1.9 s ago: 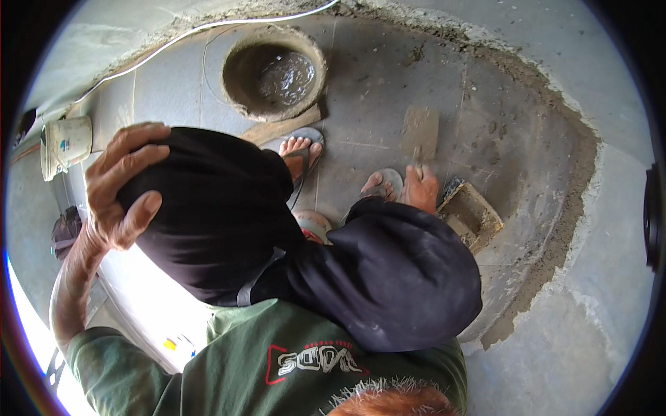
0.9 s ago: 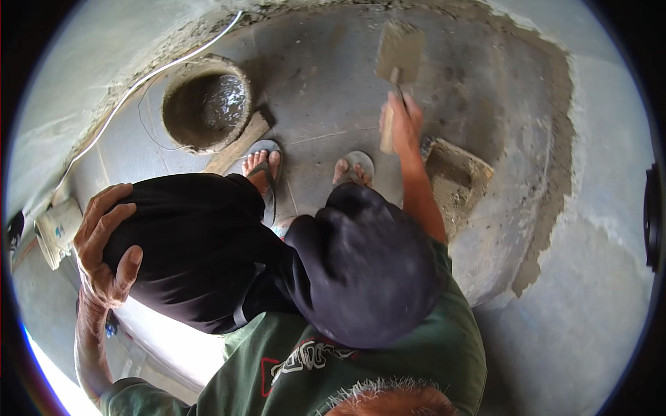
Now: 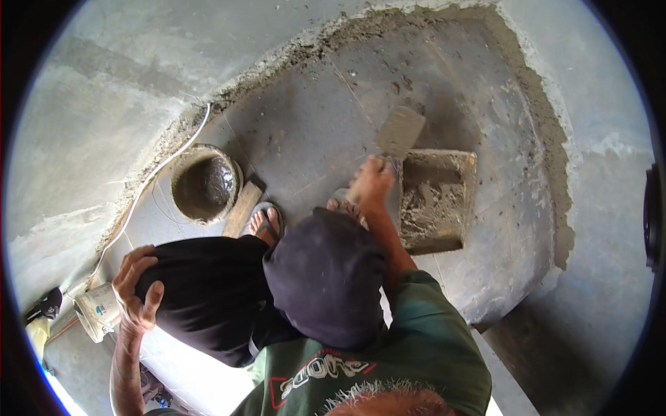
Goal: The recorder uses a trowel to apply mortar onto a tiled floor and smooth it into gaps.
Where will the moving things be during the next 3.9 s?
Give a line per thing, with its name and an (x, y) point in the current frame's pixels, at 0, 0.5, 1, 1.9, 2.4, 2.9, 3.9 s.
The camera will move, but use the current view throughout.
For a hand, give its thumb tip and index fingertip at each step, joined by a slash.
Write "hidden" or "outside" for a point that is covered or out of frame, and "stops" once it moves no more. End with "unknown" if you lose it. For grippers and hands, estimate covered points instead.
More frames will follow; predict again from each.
mortar trowel with wooden handle: (394, 139) (421, 125) (409, 60) (358, 88) (357, 78) (461, 223) (412, 226)
left hand: (163, 286)/(151, 262) (165, 277)/(153, 258) (164, 276)/(153, 252) (162, 279)/(152, 256) (163, 276)/(154, 254) (160, 275)/(153, 247) (149, 275)/(143, 250)
right hand: (372, 158)/(372, 162) (400, 115)/(398, 122) (396, 66)/(401, 73) (364, 97)/(365, 105) (363, 95)/(362, 101) (435, 241)/(445, 242) (413, 240)/(411, 245)

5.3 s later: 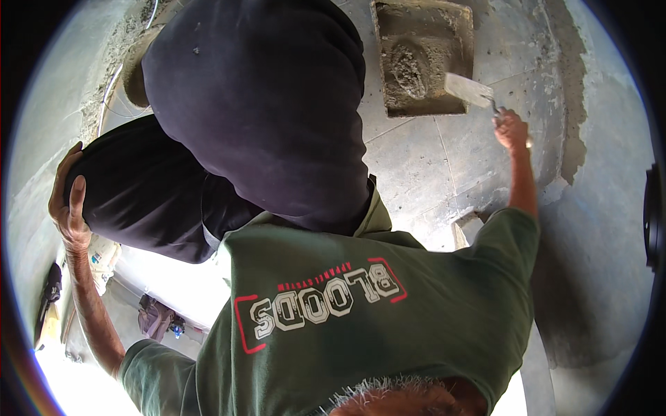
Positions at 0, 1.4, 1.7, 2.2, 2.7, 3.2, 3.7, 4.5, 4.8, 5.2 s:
mortar trowel with wooden handle: (478, 95) (397, 102) (396, 101) (410, 100) (410, 82) (399, 95) (412, 77) (427, 127) (398, 85) (431, 73)
right hand: (496, 119)/(503, 112) (412, 115)/(419, 112) (412, 117)/(419, 112) (414, 120)/(423, 114) (404, 112)/(409, 114) (395, 110)/(394, 117) (399, 105)/(408, 108) (429, 144)/(430, 155) (402, 108)/(404, 116) (421, 106)/(430, 104)

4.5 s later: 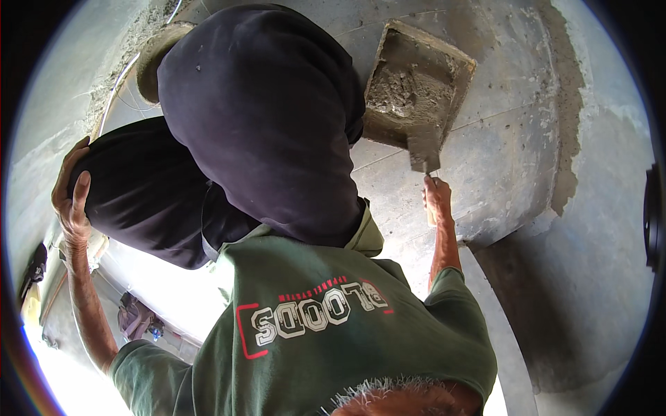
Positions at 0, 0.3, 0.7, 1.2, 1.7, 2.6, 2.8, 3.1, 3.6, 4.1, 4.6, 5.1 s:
mortar trowel with wooden handle: (425, 156) (401, 113) (433, 104) (423, 152) (412, 114) outside (329, 2) (311, 96) outside (402, 100) (434, 100) (392, 87)
left hand: (84, 169)/(85, 147) (84, 167)/(84, 145) (85, 167)/(85, 145) (86, 168)/(86, 146) (86, 165)/(85, 144) (86, 189)/(84, 168) (87, 194)/(85, 174) stops
right hand: (425, 172)/(424, 183) (402, 136)/(403, 143) (420, 135)/(430, 133) (420, 173)/(427, 179) (407, 139)/(416, 140) outside (380, 5)/outside (355, 65)/(348, 62) outside (405, 126)/(413, 130) (413, 122)/(418, 125) (384, 119)/(388, 124)

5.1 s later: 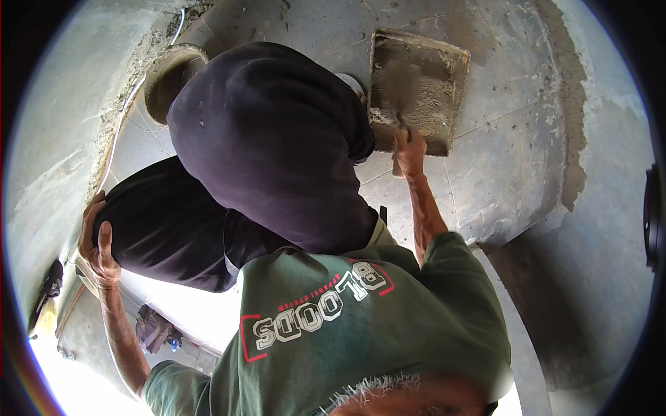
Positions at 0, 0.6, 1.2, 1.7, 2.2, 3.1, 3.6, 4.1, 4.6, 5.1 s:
mortar trowel with wooden handle: (399, 98) (422, 104) (415, 156) (422, 139) (400, 27) outside (438, 41) (452, 131) (409, 124) (438, 130)
right hand: (393, 131)/(397, 134) (416, 140)/(418, 138) (413, 179)/(420, 185) (413, 166)/(421, 172) (433, 74)/(439, 67) outside (442, 74)/(445, 82) (440, 157)/(450, 158) (402, 145)/(412, 141) (421, 155)/(429, 154)

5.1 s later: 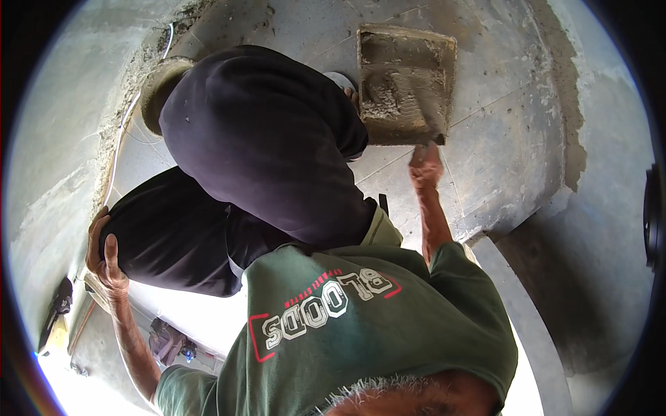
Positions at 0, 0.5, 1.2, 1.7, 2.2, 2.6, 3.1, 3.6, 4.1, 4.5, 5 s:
mortar trowel with wooden handle: (433, 119) (394, 130) (406, 101) (418, 148) (405, 115) (382, 22) (304, 99) outside (447, 100) (398, 86) (398, 89)
left hand: (107, 233)/(106, 215) (113, 233)/(108, 215) (108, 235)/(106, 217) (109, 235)/(107, 218) (113, 237)/(108, 220) (115, 241)/(111, 222) (117, 241)/(112, 227) (116, 233)/(111, 219) (109, 236)/(107, 216) stops
right hand: (418, 146)/(425, 144) (398, 154)/(403, 160) (405, 133)/(416, 127) (420, 171)/(427, 174) (403, 135)/(414, 134) (415, 62)/(424, 57) (339, 58)/(333, 53) outside (437, 122)/(448, 123) (413, 118)/(419, 112) (417, 120)/(420, 111)

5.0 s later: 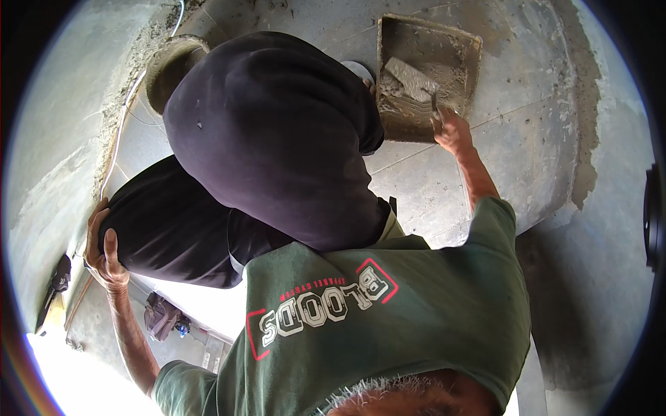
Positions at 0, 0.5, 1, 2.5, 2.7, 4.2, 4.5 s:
mortar trowel with wooden handle: (418, 85) (452, 124) (416, 100) outside outside outside outside
right hand: (434, 119)/(438, 111) (477, 144)/(482, 136) (442, 115)/(448, 108) outside outside (315, 10)/outside outside

